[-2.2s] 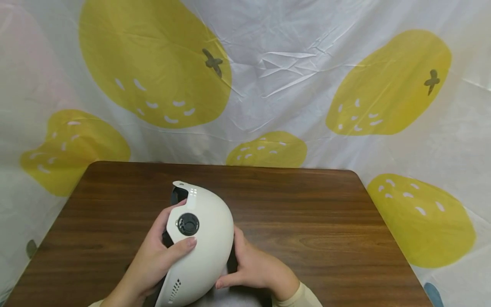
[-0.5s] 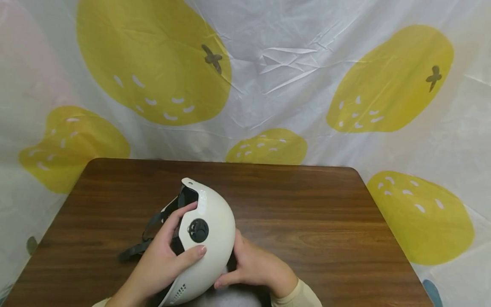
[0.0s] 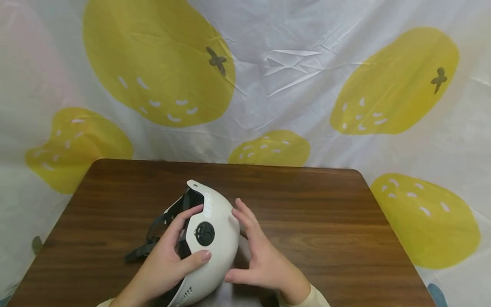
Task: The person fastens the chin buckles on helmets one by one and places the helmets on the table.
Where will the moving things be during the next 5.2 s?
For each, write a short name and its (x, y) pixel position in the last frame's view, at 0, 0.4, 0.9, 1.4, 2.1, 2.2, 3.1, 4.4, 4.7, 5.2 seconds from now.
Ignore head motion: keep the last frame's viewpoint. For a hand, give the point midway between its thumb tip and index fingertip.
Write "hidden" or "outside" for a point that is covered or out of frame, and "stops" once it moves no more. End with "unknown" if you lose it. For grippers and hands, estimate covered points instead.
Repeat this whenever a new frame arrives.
white helmet with black lining and chin strap: (204, 242) (203, 243) (203, 243) (201, 244) (197, 247) (197, 247) stops
left hand: (213, 222) (216, 224) (218, 224) (222, 229) (229, 239) (230, 240) (233, 244) stops
right hand: (233, 235) (221, 248) (221, 246) (220, 251) (219, 262) (220, 261) (226, 258) (227, 254) (228, 247) (230, 241)

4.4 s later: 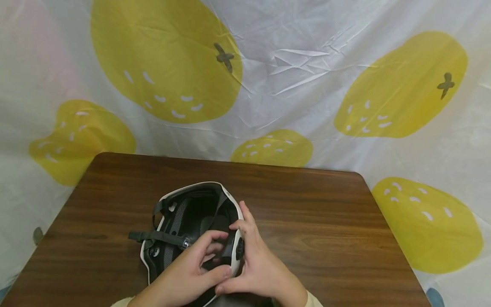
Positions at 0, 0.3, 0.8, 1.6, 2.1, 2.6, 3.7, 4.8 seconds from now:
right hand: (228, 251) (228, 244) (231, 238) (235, 232) (237, 231) (240, 230) (248, 226) (246, 224)

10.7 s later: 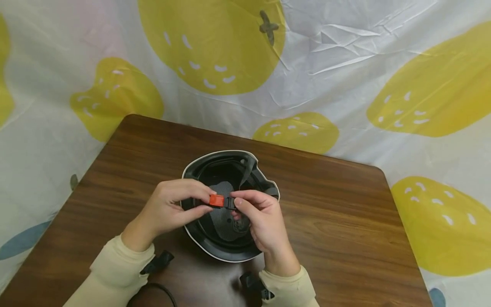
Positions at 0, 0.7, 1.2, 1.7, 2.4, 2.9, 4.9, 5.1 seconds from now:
left hand: (216, 204) (218, 204) (218, 197) (215, 190) (211, 178) (190, 155) unknown

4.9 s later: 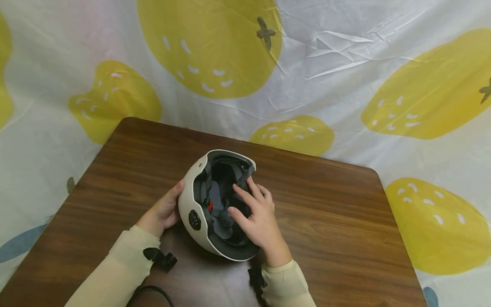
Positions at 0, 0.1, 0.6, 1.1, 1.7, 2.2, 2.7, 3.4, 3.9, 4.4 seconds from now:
right hand: (235, 195) (236, 195) (239, 196) (210, 222) (216, 220) (218, 217) (222, 215) (225, 216) stops

